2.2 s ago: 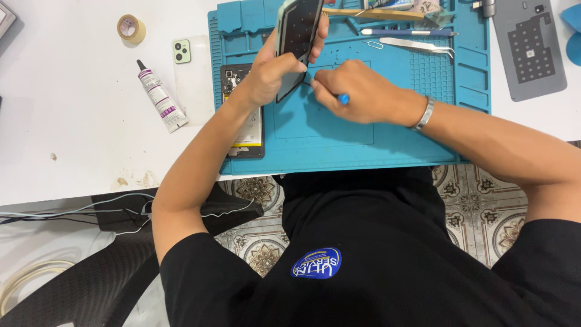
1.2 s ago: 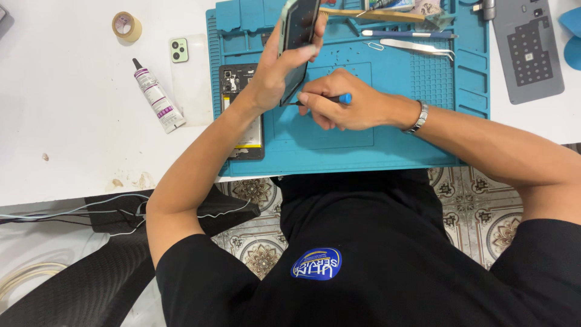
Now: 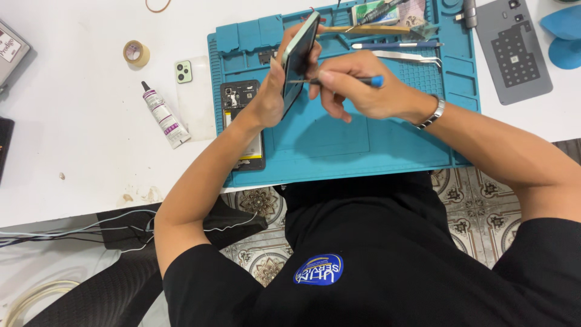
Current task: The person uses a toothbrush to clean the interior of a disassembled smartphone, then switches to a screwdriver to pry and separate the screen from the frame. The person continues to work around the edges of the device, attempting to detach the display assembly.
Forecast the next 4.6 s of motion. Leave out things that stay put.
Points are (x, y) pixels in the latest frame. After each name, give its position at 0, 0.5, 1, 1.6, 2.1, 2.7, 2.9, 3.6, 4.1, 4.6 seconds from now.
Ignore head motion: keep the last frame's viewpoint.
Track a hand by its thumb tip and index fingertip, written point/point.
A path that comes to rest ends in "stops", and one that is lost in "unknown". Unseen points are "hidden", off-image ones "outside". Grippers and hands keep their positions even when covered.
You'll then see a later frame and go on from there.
black screwdriver with blue cap: (336, 82) (317, 113) (325, 101) (317, 119) (347, 84) (330, 104) (335, 93) (325, 110) stops
left hand: (267, 67)/(317, 34) (268, 60)/(318, 32) (258, 44)/(314, 26) (254, 51)/(307, 27) (285, 110)/(310, 31) (270, 114)/(300, 29) (269, 107)/(298, 30) (269, 80)/(315, 47) (269, 77)/(319, 27) (266, 69)/(316, 24)
right hand: (325, 74)/(319, 102) (298, 118)/(308, 129) (309, 106)/(325, 107) (301, 119)/(314, 130) (337, 76)/(340, 104) (316, 104)/(324, 123) (324, 89)/(331, 115) (309, 112)/(330, 115) (308, 115)/(329, 116) (310, 109)/(330, 111)

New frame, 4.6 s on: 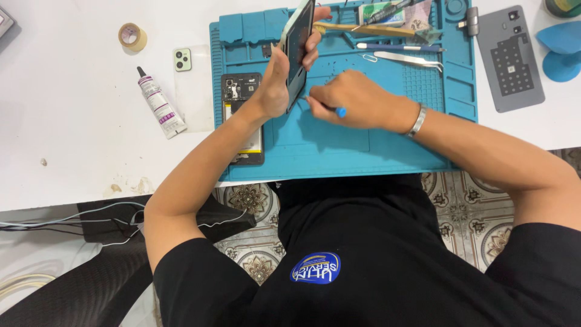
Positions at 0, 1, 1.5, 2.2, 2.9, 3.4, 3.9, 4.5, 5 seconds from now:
mint green phone frame: (297, 53) (288, 52) (281, 54) (297, 78) (299, 78) (294, 72) (291, 65) (295, 60) (286, 60)
black screwdriver with blue cap: (324, 105) (327, 89) (341, 95) (341, 65) (347, 72) (338, 74) (333, 89) stops
left hand: (272, 57)/(323, 17) (259, 26)/(310, 4) (247, 23)/(304, 11) (270, 25)/(322, 43) (298, 79)/(314, 36) (305, 95)/(305, 11) (291, 48)/(295, 6) (295, 34)/(291, 5) (288, 37)/(290, 9)
right hand: (310, 104)/(331, 107) (314, 90)/(329, 94) (321, 86)/(325, 103) (328, 59)/(333, 47) (336, 64)/(340, 64) (324, 66)/(329, 68) (316, 81)/(323, 83) (316, 85)/(325, 91) (317, 87)/(329, 92)

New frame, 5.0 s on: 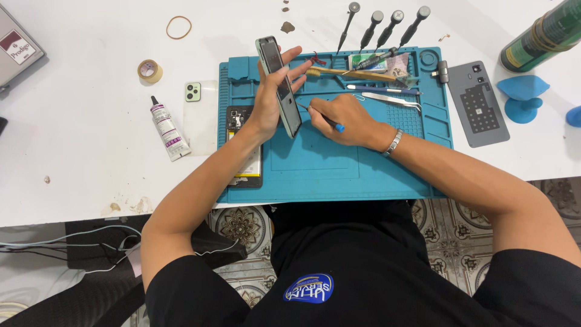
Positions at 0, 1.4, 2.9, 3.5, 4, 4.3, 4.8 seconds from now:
mint green phone frame: (279, 87) (280, 94) (292, 121) (294, 121) (294, 121) (299, 125) (301, 127)
black screwdriver with blue cap: (324, 118) (327, 134) (338, 104) (335, 106) (336, 105) (333, 112) (331, 113)
left hand: (282, 67)/(284, 44) (287, 96)/(283, 54) (271, 124)/(314, 103) (272, 127)/(316, 99) (276, 126)/(315, 104) (282, 128)/(319, 112) (285, 132)/(317, 119)
right hand: (307, 112)/(318, 117) (319, 133)/(331, 135) (328, 100)/(326, 91) (323, 105)/(320, 84) (326, 101)/(320, 81) (325, 109)/(324, 100) (322, 110)/(320, 95)

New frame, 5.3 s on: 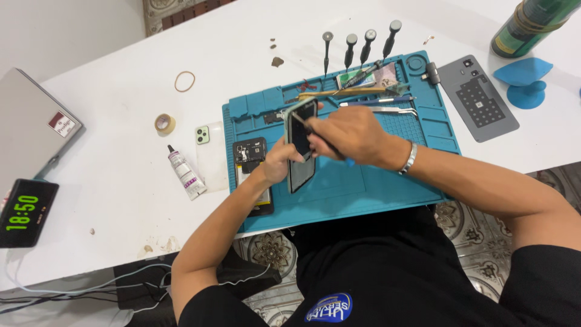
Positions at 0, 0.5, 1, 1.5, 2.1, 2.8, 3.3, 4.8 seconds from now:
mint green phone frame: (300, 145) (291, 138) (294, 135) (306, 130) (307, 136) (310, 136) (310, 139) (309, 154)
black screwdriver with blue cap: (324, 140) (321, 184) (322, 180) (328, 189) (329, 184) (340, 180) (334, 190) (331, 151)
left hand: (297, 152)/(320, 126) (258, 108)/(311, 102) (264, 104)/(315, 99) (277, 103)/(329, 99) (282, 109)/(330, 103) (286, 113)/(331, 105) (287, 118)/(330, 108) (292, 128)/(322, 149)
right hand: (310, 140)/(311, 127) (307, 186)/(313, 180) (313, 185)/(324, 180) (316, 192)/(319, 186) (319, 188)/(335, 187) (328, 186)/(339, 184) (322, 197)/(326, 197) (321, 142)/(324, 134)

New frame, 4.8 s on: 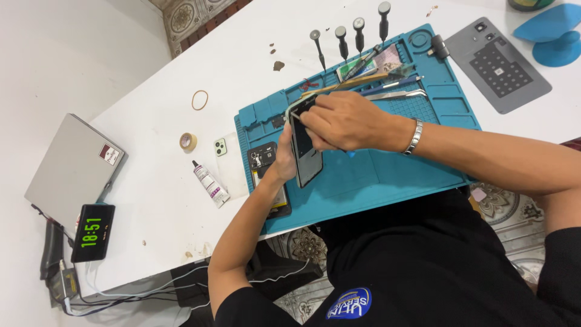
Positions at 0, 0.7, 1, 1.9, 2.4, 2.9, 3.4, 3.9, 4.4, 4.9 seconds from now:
black screwdriver with blue cap: (323, 134) (337, 122) (334, 119) (334, 121) (337, 116) (337, 150) (348, 175) (352, 177) (358, 177) (357, 171)
left hand: (283, 118)/(319, 134) (281, 118)/(317, 114) (280, 120)/(315, 111) (283, 123)/(318, 116) (292, 127)/(319, 107) (287, 128)/(308, 103) (286, 124)/(304, 107) (292, 125)/(306, 110) (296, 126)/(309, 111) (296, 135)/(317, 116)
right hand: (313, 127)/(312, 118) (328, 122)/(321, 106) (325, 122)/(320, 105) (325, 125)/(320, 107) (322, 114)/(329, 115) (326, 153)/(332, 146) (354, 172)/(351, 167) (348, 180)/(355, 174) (348, 180)/(360, 175) (347, 178)/(363, 175)

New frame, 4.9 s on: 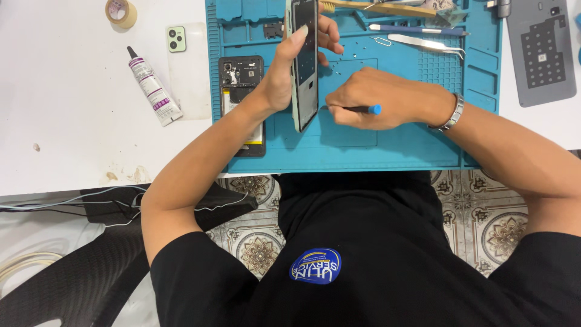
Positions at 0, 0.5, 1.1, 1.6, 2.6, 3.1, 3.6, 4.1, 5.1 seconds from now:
mint green phone frame: (305, 62) (307, 69) (308, 74) (308, 74) (309, 73) (323, 88) (316, 102) (312, 114) (303, 97)
black screwdriver with blue cap: (351, 109) (350, 113) (341, 135) (341, 126) (338, 140) (330, 161) (349, 134) (365, 110) (365, 92)
left hand: (297, 38)/(326, 20) (308, 67)/(331, 20) (315, 69)/(328, 26) (316, 70)/(327, 24) (296, 50)/(332, 26) (303, 47)/(353, 51) (303, 56)/(355, 75) (302, 67)/(345, 108) (274, 63)/(342, 59)
right hand: (338, 114)/(356, 116) (335, 117)/(354, 118) (321, 142)/(344, 139) (327, 133)/(347, 132) (316, 145)/(338, 143) (322, 159)/(328, 149) (324, 122)/(346, 117) (344, 98)/(365, 93) (353, 72)/(356, 69)

